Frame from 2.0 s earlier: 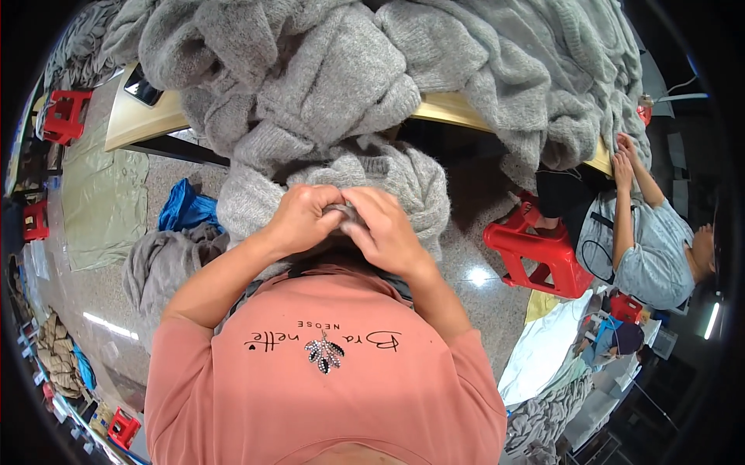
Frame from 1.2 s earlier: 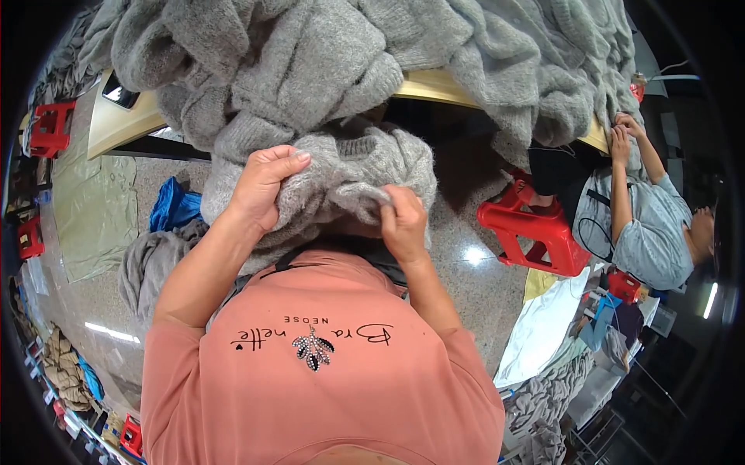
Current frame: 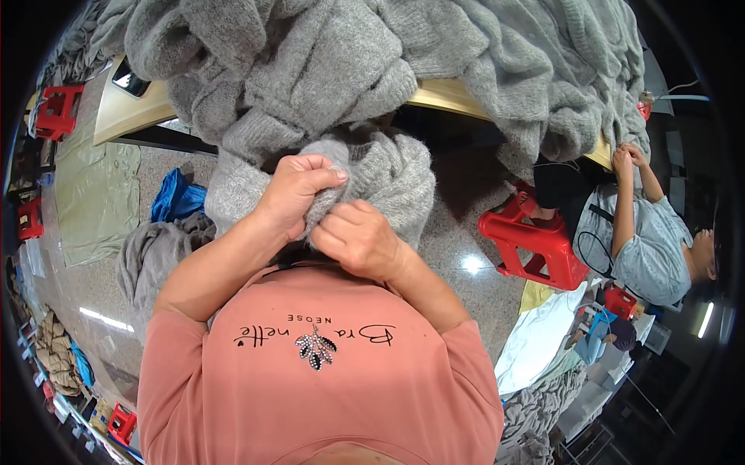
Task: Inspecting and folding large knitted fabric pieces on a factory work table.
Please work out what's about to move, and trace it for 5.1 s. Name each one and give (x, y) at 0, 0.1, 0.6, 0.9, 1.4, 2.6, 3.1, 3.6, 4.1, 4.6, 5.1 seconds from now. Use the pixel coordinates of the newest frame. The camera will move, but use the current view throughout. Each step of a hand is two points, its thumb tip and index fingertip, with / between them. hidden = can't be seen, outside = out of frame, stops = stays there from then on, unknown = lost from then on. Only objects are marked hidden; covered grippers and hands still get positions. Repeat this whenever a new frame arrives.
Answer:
left hand: (341, 173)/(337, 176) (340, 181)/(337, 183) (352, 198)/(351, 203) (345, 200)/(345, 203) (334, 205)/(339, 194) (327, 211)/(332, 209) (332, 203)/(334, 197) (329, 195)/(332, 193) (330, 189)/(331, 187) (331, 188)/(336, 193) (340, 207)/(338, 201)
right hand: (333, 239)/(326, 230) (359, 204)/(354, 197) (362, 213)/(361, 204) (360, 216)/(359, 208) (359, 211)/(346, 194) (360, 222)/(350, 199) (360, 212)/(356, 204) (359, 208)/(358, 209) (365, 201)/(359, 190) (370, 213)/(348, 185) (366, 215)/(349, 198)

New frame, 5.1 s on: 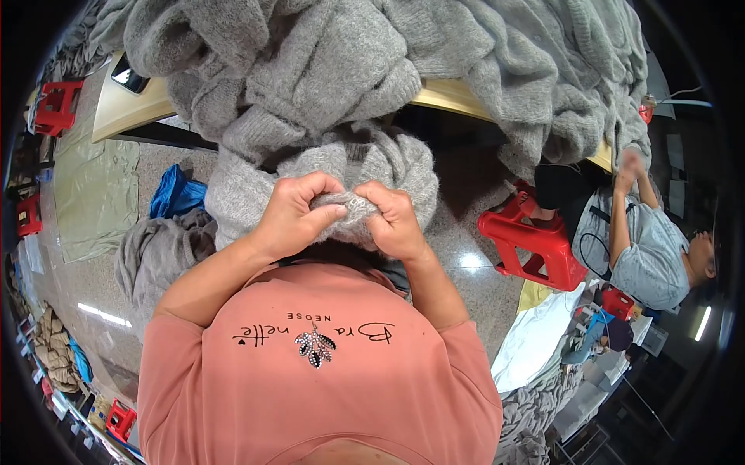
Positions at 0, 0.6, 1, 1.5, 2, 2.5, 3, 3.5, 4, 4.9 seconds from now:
grey knitted sweater: (332, 180) (330, 184) (330, 181) (339, 186) (332, 180) (336, 193) (334, 193) (332, 184) (337, 181) (350, 192)
left hand: (342, 208)/(340, 202) (339, 224)/(332, 221) (334, 214)/(336, 213) (326, 200)/(326, 199) (360, 224)/(354, 226) (325, 206)/(321, 206) (304, 184)/(305, 181) (351, 210)/(345, 211) (349, 213)/(345, 211) (314, 169)/(316, 166)
right hand: (368, 215)/(350, 198) (364, 236)/(360, 216) (363, 236)/(360, 226) (393, 231)/(388, 216) (368, 249)/(366, 199) (382, 196)/(379, 196) (369, 210)/(367, 214) (358, 208)/(355, 209) (356, 202)/(354, 206) (422, 232)/(418, 210)

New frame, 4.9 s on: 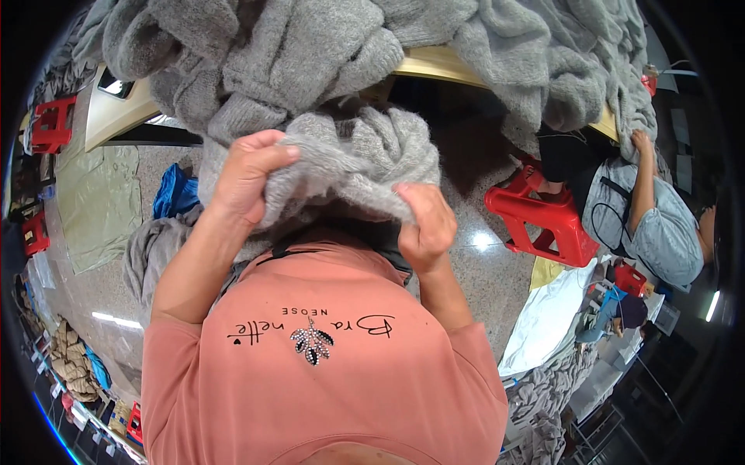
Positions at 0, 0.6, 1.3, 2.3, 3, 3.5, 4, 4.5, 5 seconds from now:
grey knitted sweater: (332, 169) (313, 160) (311, 155) (309, 152) (306, 150) (296, 152) (306, 158) stops
left hand: (293, 148)/(295, 144) (324, 174)/(327, 173) (318, 177)/(321, 169) (314, 173)/(316, 171) (313, 162)/(314, 159) (312, 183)/(309, 176) (308, 183)/(309, 180) (308, 193)/(308, 193) (319, 199)/(315, 197)
right hand: (415, 206)/(407, 181) (353, 195)/(339, 181) (354, 184)/(334, 158) (348, 186)/(342, 177) (353, 186)/(340, 167) (342, 173)/(333, 160) (338, 200)/(333, 176) (317, 191)/(319, 189) (331, 192)/(328, 190)

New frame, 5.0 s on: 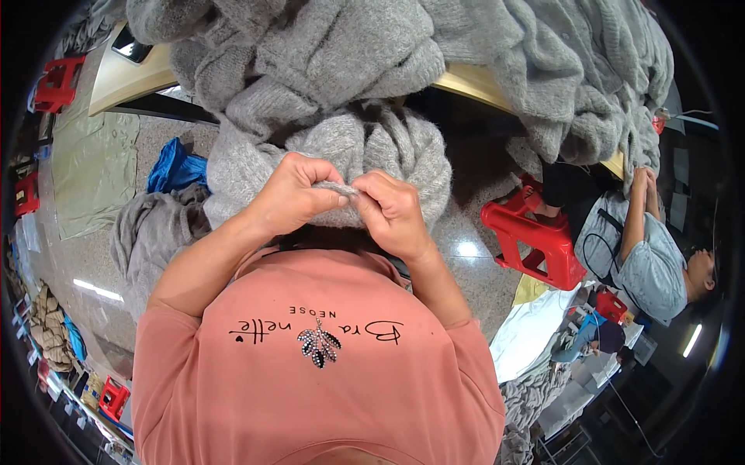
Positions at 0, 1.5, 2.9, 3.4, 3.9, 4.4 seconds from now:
grey knitted sweater: (332, 160) (350, 167) (331, 154) (329, 153) (286, 160) (252, 174)
left hand: (343, 201)/(339, 200) (315, 141)/(322, 136) (351, 183)/(356, 182) (339, 197)/(352, 191) (305, 194)/(314, 186) (262, 201)/(267, 195)
right hand: (356, 197)/(354, 194) (420, 187)/(417, 166) (377, 199)/(368, 183) (379, 203)/(365, 185) (349, 194)/(335, 185) (308, 202)/(293, 194)

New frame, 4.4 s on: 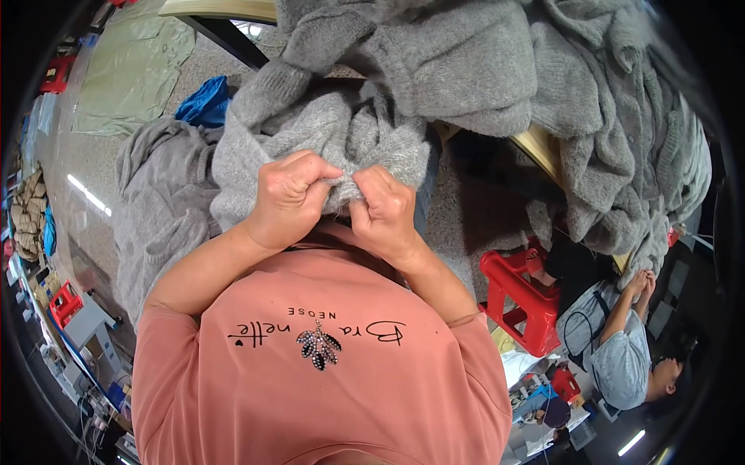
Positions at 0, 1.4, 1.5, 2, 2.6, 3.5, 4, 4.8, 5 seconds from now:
grey knitted sweater: (324, 145) (195, 132) (145, 172) (152, 275) hidden hidden hidden hidden hidden
grey knitted sweater: hidden hidden hidden hidden hidden hidden hidden (371, 173) (343, 157)
left hand: (323, 176)/(334, 174) (35, 185)/(41, 169) unknown
right hand: (365, 197)/(355, 183) (331, 226)/(329, 201) (337, 219)/(335, 199) (356, 199)/(357, 187) (377, 189)/(380, 183) (371, 181)/(393, 160) (322, 228)/(357, 113) (334, 198)/(367, 155) (334, 174)/(366, 146)

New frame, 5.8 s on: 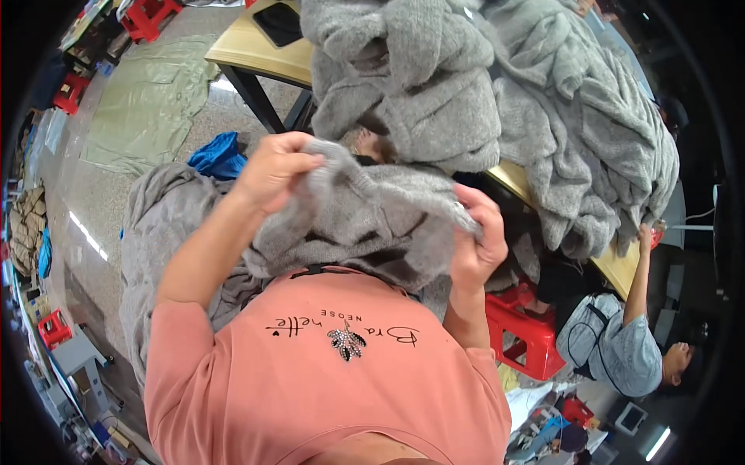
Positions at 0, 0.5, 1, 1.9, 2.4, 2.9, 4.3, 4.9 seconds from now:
grey knitted sweater: (355, 215) (352, 211) (356, 210) (401, 200) (399, 204) (360, 210) (351, 212) (364, 212)
left hand: (320, 161)/(325, 152) (347, 212)/(348, 208) (354, 199)/(355, 197) (337, 198)/(343, 196) (328, 204)/(336, 200) (331, 197)/(340, 195) (332, 213)/(336, 211) (315, 174)/(320, 169)
right hand: (461, 215)/(467, 210) (350, 210)/(350, 203) (370, 198)/(370, 191) (356, 220)/(358, 212) (350, 214)/(354, 201) (351, 207)/(348, 195) (345, 206)/(342, 203) (371, 207)/(369, 189)

